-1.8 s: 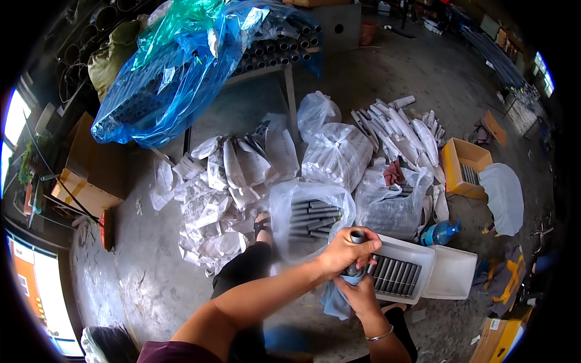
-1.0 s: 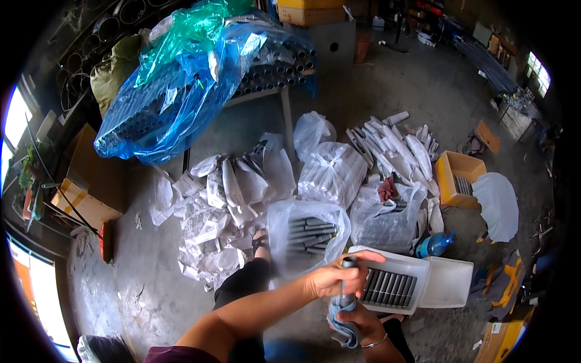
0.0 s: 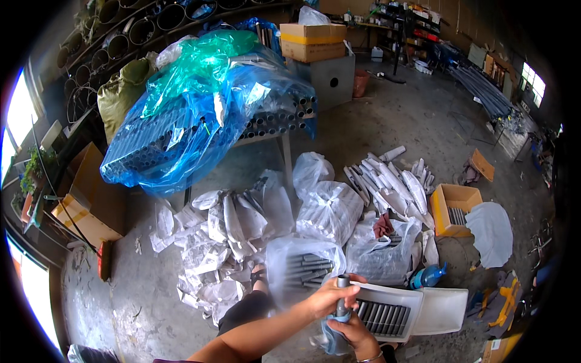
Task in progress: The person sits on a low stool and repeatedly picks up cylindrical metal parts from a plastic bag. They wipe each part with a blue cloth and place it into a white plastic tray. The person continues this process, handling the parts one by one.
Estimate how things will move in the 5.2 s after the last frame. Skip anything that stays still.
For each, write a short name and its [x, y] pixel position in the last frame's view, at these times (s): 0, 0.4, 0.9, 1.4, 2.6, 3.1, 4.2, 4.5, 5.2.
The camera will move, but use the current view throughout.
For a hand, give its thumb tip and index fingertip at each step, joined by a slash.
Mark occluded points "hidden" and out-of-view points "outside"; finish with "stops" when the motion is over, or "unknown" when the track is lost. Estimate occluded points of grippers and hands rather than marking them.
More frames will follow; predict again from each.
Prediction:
silver metal tube: [342, 297] [341, 298] [344, 299] [350, 304] [363, 281] stops
light blue cloth: [332, 337] [329, 335] [335, 338] [338, 346] [359, 331] [371, 318] [367, 318] stops
left hand: [357, 288]/[361, 288] [359, 287]/[360, 285] [361, 291]/[363, 291] [370, 305]/[372, 302] [364, 297]/[366, 291] stops
right hand: [326, 323]/[328, 314] [326, 320]/[332, 310] [329, 324]/[331, 314] [332, 332]/[336, 313] [357, 322]/[357, 318] [380, 307]/[378, 302] [374, 308]/[372, 303] stops

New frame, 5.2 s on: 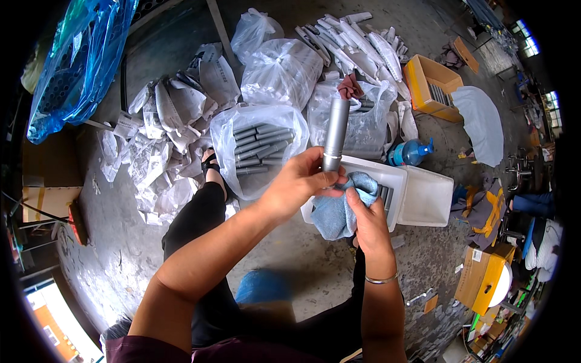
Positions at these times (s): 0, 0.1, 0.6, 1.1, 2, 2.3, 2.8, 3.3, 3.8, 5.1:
silver metal tube: [335, 141] [334, 139] [335, 142] [333, 142] [349, 160] [351, 164] [351, 178] [347, 178] [346, 160] [339, 147]
light blue cloth: [341, 205] [341, 205] [340, 206] [340, 206] [388, 173] [350, 181] [378, 170] [371, 176] [377, 178] [450, 155]
left hand: [340, 179]/[340, 161] [338, 176]/[340, 160] [339, 182]/[337, 158] [343, 190]/[340, 167] [351, 202]/[340, 182] [339, 199]/[331, 178] [343, 206]/[334, 191] [339, 206]/[331, 189] [338, 194]/[335, 181] [344, 179]/[333, 172]
right hand: [350, 189]/[345, 183] [350, 190]/[345, 183] [349, 190]/[345, 185] [349, 190]/[344, 186] [381, 174]/[387, 165] [353, 186]/[353, 169] [369, 181]/[367, 168] [363, 184]/[366, 171] [398, 174]/[395, 162] [449, 152]/[450, 156]

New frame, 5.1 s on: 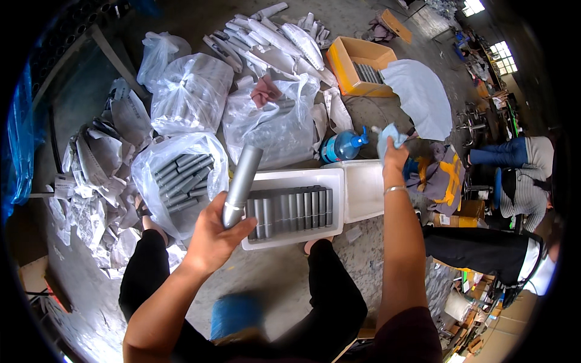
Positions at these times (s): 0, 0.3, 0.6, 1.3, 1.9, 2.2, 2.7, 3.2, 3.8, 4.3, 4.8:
silver metal tube: [241, 185] [244, 194] [248, 205] [249, 211] [262, 196] [258, 197] [259, 224] [266, 239] [272, 233] [278, 226] [268, 229]
light blue cloth: [390, 139] [362, 132] [362, 131] [371, 124] [317, 173] [307, 193] [306, 203] [322, 227] [320, 225] [325, 217] [303, 209]
left hand: [254, 221]/[242, 214] [255, 228]/[241, 220] [257, 238]/[242, 228] [252, 242]/[237, 232] [266, 232]/[252, 225] [261, 235]/[253, 225] [259, 264]/[261, 251] [260, 285]/[266, 274] [276, 280]/[282, 270] [278, 264]/[287, 249] [272, 261]/[266, 254]
right hand: [387, 136]/[390, 140] [364, 131]/[367, 129] [370, 133]/[367, 129] [374, 126]/[374, 124] [325, 166]/[327, 149] [289, 200]/[299, 186] [290, 206]/[294, 191] [310, 226]/[314, 206] [303, 231]/[313, 208] [307, 220]/[316, 199] [293, 222]/[298, 214]

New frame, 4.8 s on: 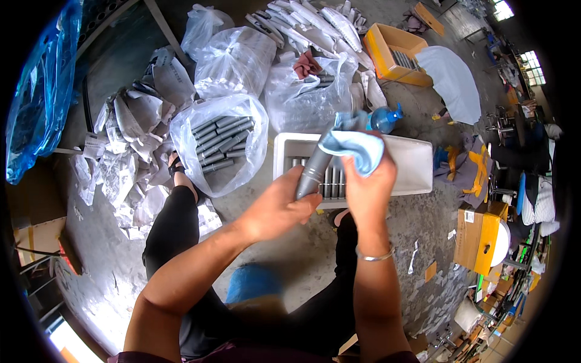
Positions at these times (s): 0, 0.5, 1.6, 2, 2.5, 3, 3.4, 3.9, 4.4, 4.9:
silver metal tube: [317, 165] [310, 166] [304, 169] [311, 175] [311, 173] [313, 171] [313, 154] [308, 150] [311, 152] [305, 165]
light blue cloth: [352, 145] [344, 146] [307, 173] [332, 152] [338, 145] [341, 144] [372, 153] [358, 153] [360, 152] [325, 150]
left hand: [318, 198]/[310, 193] [308, 199]/[301, 196] [306, 200]/[300, 193] [305, 206]/[296, 195] [301, 202]/[293, 186] [304, 199]/[298, 188] [315, 204]/[314, 186] [313, 193]/[316, 181] [310, 195]/[313, 187] [304, 199]/[301, 197]
right hand: [342, 159]/[348, 148] [333, 160]/[336, 147] [317, 174]/[319, 161] [330, 164]/[331, 147] [333, 159]/[332, 144] [329, 160]/[328, 146] [381, 144]/[381, 132] [369, 145]/[367, 131] [341, 155]/[348, 135] [325, 159]/[327, 148]

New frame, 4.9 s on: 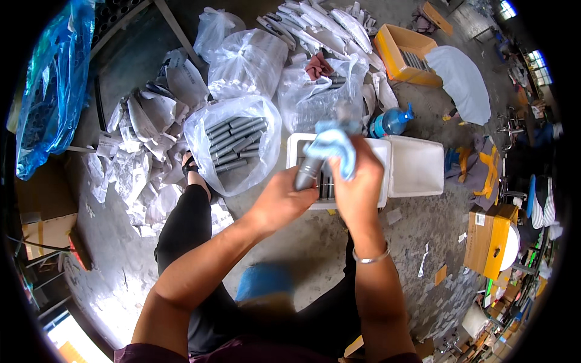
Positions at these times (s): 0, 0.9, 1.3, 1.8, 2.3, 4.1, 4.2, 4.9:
silver metal tube: [315, 162] [309, 159] [303, 171] [303, 171] [303, 170] [304, 140] [305, 140] [335, 167]
light blue cloth: [334, 146] [336, 146] [317, 165] [324, 162] [324, 159] [353, 148] [353, 148] [349, 136]
left hand: [315, 194]/[311, 193] [308, 191]/[304, 192] [306, 194]/[303, 195] [306, 193]/[303, 194] [306, 192]/[304, 192] [313, 185]/[314, 172] [313, 185]/[314, 171] [322, 198]/[317, 187]
right hand: [334, 155]/[336, 145] [328, 156]/[332, 149] [325, 163]/[326, 149] [326, 164]/[326, 151] [325, 164]/[326, 150] [355, 144]/[355, 131] [355, 144]/[354, 130] [356, 130]/[360, 118]

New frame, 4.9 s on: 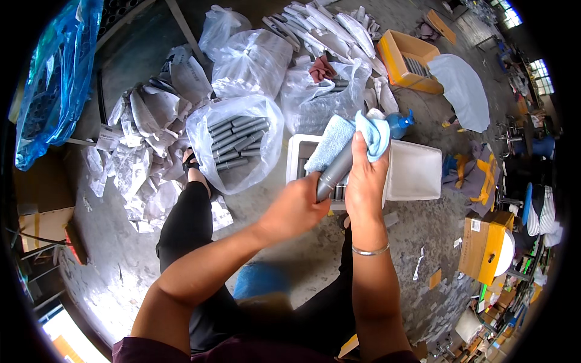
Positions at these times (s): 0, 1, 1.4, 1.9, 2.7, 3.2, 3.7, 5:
silver metal tube: [338, 168] [286, 128] [287, 127] [294, 125] [313, 129] [312, 125] [283, 125] [284, 130]
light blue cloth: [352, 138] [351, 159] [349, 159] [347, 159] [348, 158] [345, 158] [343, 158] [339, 160]
left hand: [325, 198]/[320, 187] [301, 156]/[319, 144] [301, 155]/[320, 146] [311, 154]/[317, 151] [315, 171]/[308, 152] [303, 151]/[304, 145] [299, 147]/[304, 133] [304, 154]/[297, 141]
right hand: [360, 132]/[363, 122] [369, 149]/[364, 134] [368, 148]/[366, 132] [364, 148]/[356, 135] [361, 149]/[357, 133] stops

